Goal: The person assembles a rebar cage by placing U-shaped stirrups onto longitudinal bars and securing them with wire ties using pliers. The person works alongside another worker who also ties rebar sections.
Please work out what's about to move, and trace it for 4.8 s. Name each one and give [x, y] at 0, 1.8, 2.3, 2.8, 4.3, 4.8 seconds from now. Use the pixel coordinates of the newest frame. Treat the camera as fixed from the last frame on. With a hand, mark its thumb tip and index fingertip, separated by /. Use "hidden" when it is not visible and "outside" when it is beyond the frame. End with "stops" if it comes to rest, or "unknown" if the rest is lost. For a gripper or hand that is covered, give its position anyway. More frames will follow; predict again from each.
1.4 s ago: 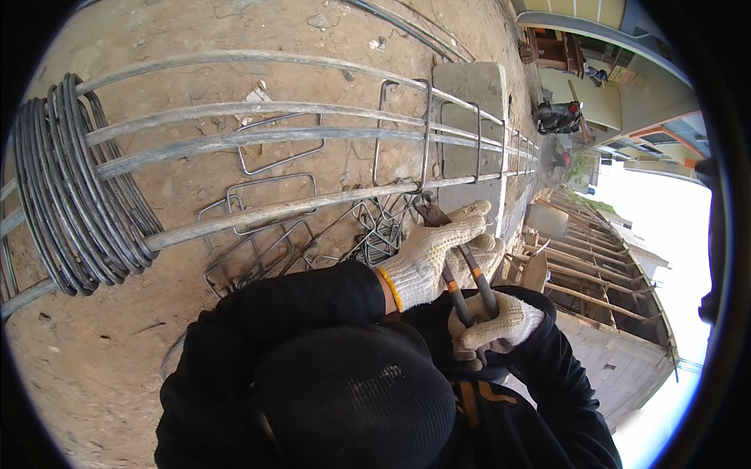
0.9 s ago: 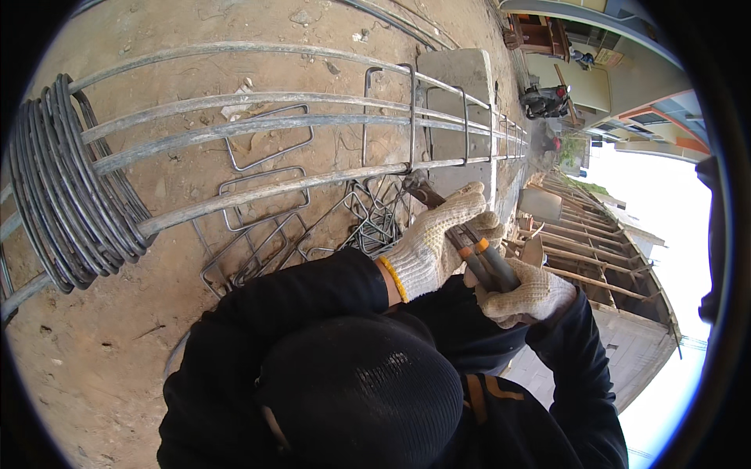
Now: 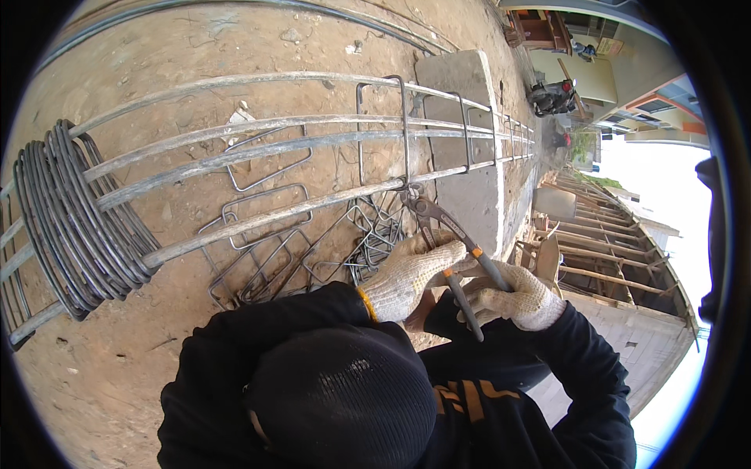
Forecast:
pliers with orange and grey handles: [453, 244] [392, 223] stops
pale pink measuring stick: hidden [425, 253] [425, 253] [425, 253] [422, 239] [431, 180]
left hand: [457, 247]/[465, 241] [413, 299]/[379, 297] [549, 374]/[575, 337] [280, 211]/[300, 49] [144, 292]/[154, 91] [120, 303]/[117, 96]
right hand: [484, 297]/[464, 273] [508, 130]/[523, 123] unknown

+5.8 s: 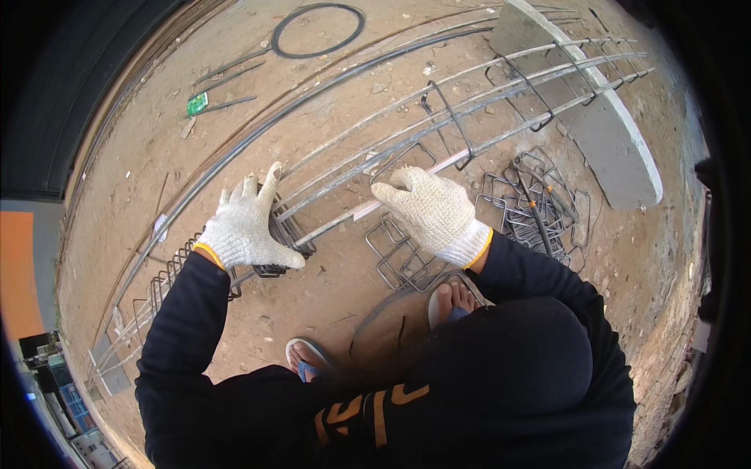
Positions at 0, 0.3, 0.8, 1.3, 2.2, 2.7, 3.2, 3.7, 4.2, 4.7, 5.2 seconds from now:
pale pink measuring stick: [411, 186] [411, 183] [412, 180] [410, 180] [514, 176] stops
thin tie wire: hidden hidden hidden hidden hidden [431, 291] [367, 208] [334, 215] [352, 210] [347, 205] [364, 201]
left hand: [298, 266]/[272, 165] [296, 263]/[271, 163] [305, 255]/[274, 155] [352, 229]/[318, 117] [401, 302]/[402, 278] [408, 259]/[407, 252] [365, 234]/[361, 225] [347, 225]/[348, 220] [375, 219]/[379, 219] [366, 217]/[358, 217] [382, 206]/[373, 217]
right hand: [399, 210]/[379, 191] [397, 201]/[385, 184] [395, 203]/[383, 184] [397, 203]/[385, 187] [472, 268]/[486, 270] [447, 313]/[452, 311] [408, 179]/[376, 174] [332, 186]/[324, 191] [355, 183]/[338, 192] [355, 183]/[344, 174] [363, 188]/[352, 170]

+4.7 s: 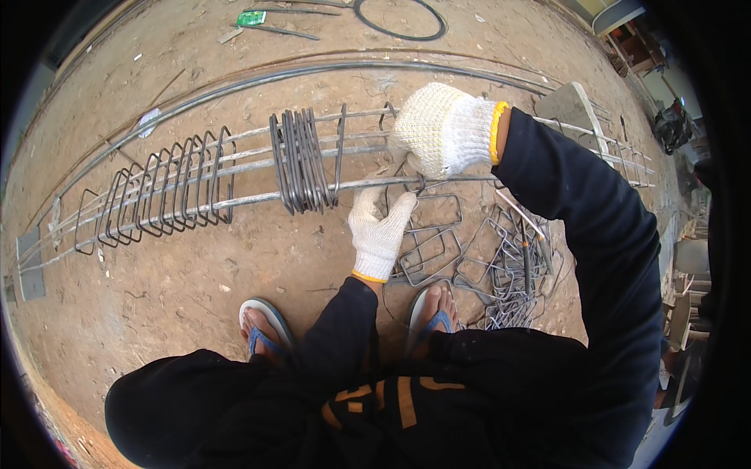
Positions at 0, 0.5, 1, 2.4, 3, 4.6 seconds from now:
thin tie wire: [397, 174] [416, 176] [424, 178] [426, 186] [420, 178] [418, 191]
left hand: [407, 192]/[395, 190] [426, 189]/[408, 196] [420, 187]/[410, 195] [424, 189]/[418, 201] [418, 189]/[414, 202] [412, 202]/[409, 193]
right hand: [421, 156]/[412, 143] [430, 163]/[424, 143] [435, 170]/[429, 149] [453, 215]/[435, 190] [438, 176]/[439, 160] [421, 201]/[434, 203]

